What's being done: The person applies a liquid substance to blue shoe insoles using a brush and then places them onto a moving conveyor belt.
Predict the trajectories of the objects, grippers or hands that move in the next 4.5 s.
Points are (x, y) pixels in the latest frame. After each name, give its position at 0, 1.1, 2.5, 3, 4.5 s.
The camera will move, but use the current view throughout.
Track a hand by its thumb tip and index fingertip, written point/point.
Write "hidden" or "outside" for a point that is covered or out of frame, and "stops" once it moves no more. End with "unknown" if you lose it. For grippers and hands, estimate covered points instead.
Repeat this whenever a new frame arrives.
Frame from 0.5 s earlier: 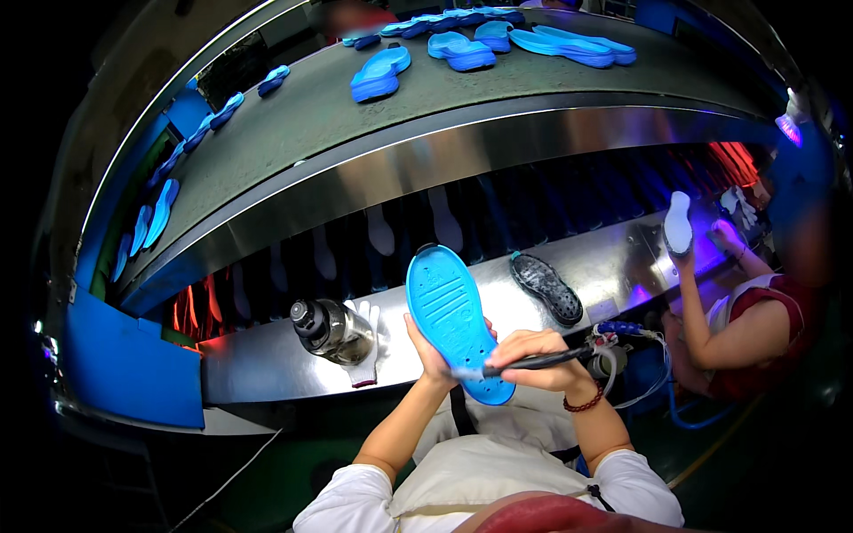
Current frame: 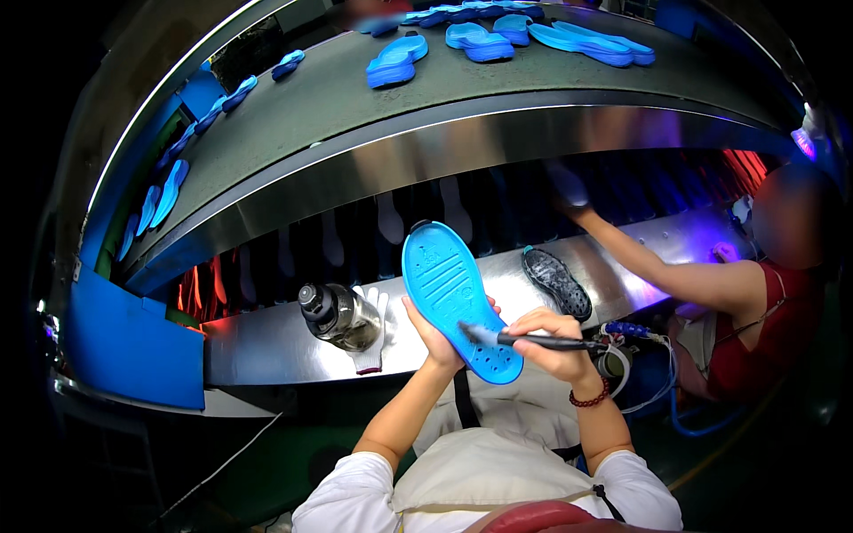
blue shoe insole: (457, 304) (495, 251) (461, 314) (481, 331) hidden
black-handled glue brush: (530, 341) (534, 341) (544, 343) (525, 321) (530, 322)
left hand: (399, 300)/(475, 287) (438, 280)/(491, 263) (408, 274)/(464, 281) (436, 281)/(493, 286) unknown
right hand: (517, 359)/(512, 345) (539, 339)/(529, 324) (534, 362)/(526, 340) (516, 328)/(511, 310) (519, 326)/(513, 311)

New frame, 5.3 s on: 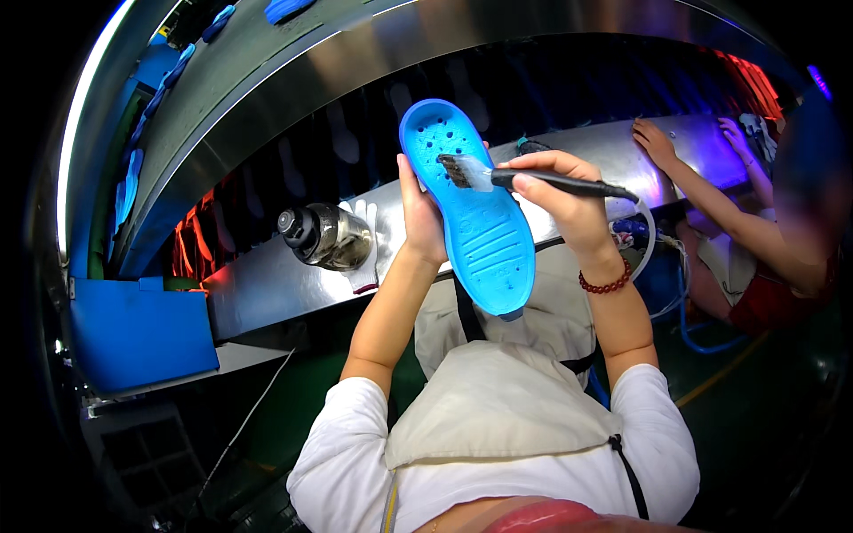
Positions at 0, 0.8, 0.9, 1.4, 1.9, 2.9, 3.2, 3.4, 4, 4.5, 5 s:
blue shoe insole: (471, 209) (442, 204) (455, 198) (427, 178) (429, 160) (469, 118) (524, 166) (520, 209) (483, 203) (430, 212) hidden
black-handled glue brush: (533, 180) (520, 247) (533, 211) (555, 238) (538, 214) (535, 231) (541, 244) (562, 274) (555, 227) (587, 200) hidden
black patterned shoe sole: (536, 151) (536, 151) (536, 151) (536, 151) (536, 151) (536, 151) (536, 151) (536, 151) (536, 151) (536, 151) (532, 169)
left hand: (394, 155)/(466, 132) (368, 176)/(443, 144) (371, 169)/(447, 138) (337, 160)/(415, 112) (346, 139)/(418, 108) (385, 138)/(447, 116) (449, 146)/(493, 161) (474, 176)/(496, 193) (437, 187)/(476, 193) (368, 228)/(407, 206) (69, 302)/(61, 209)
right hand: (517, 185)/(507, 168) (494, 262)/(483, 245) (501, 233)/(493, 215) (522, 270)/(512, 250) (536, 220)/(523, 199) (519, 251)/(509, 229) (528, 279)/(513, 259) (543, 280)/(524, 271) (551, 239)/(535, 224) (574, 202)/(569, 188) (584, 175)/(566, 172)

